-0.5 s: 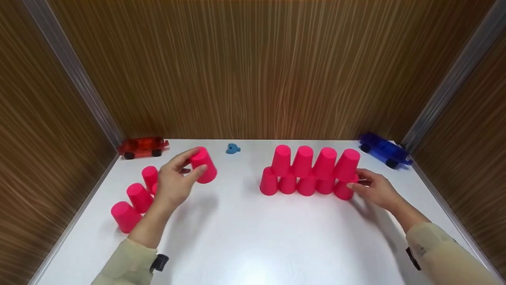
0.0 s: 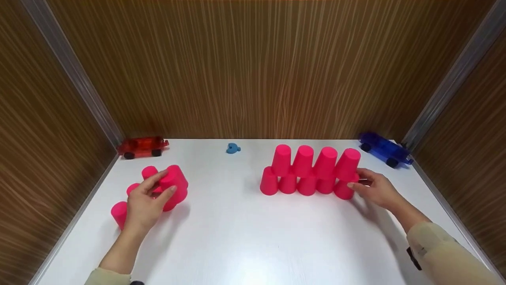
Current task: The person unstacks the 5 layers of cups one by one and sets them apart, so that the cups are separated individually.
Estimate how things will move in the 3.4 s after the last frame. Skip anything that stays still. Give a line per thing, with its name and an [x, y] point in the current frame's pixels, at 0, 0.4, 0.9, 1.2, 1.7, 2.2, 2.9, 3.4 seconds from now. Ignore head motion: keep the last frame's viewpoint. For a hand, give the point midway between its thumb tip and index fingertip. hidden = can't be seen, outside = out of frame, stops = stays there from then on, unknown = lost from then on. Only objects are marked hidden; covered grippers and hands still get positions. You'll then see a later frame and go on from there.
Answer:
pink plastic cup: [172, 188] [157, 205] [153, 213] stops
left hand: [174, 176] [160, 193] [157, 201] [157, 202] [157, 203] [156, 203] [182, 160] [251, 142]

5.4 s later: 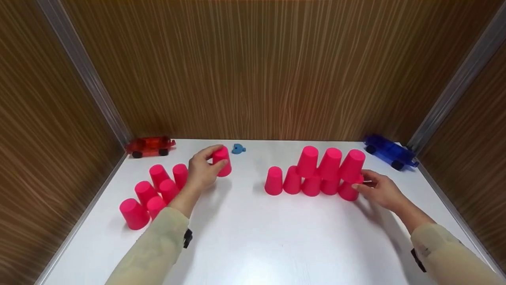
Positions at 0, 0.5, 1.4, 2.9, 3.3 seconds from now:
pink plastic cup: [221, 161] [210, 171] [208, 176] stops
left hand: [229, 151] [218, 160] [215, 164] [219, 154] [265, 142]

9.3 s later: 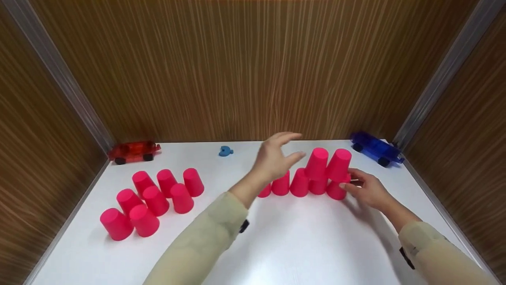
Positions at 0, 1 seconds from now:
pink plastic cup: [317, 163] [304, 158]
left hand: [305, 142] [315, 149]

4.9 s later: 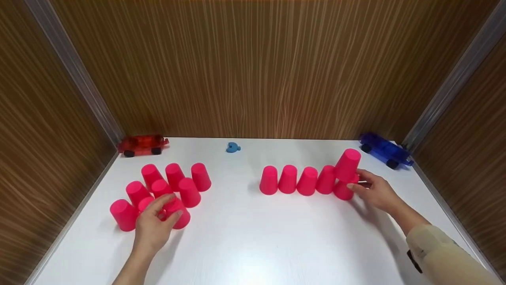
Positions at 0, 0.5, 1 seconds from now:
left hand: [182, 200] [202, 167] [298, 134]

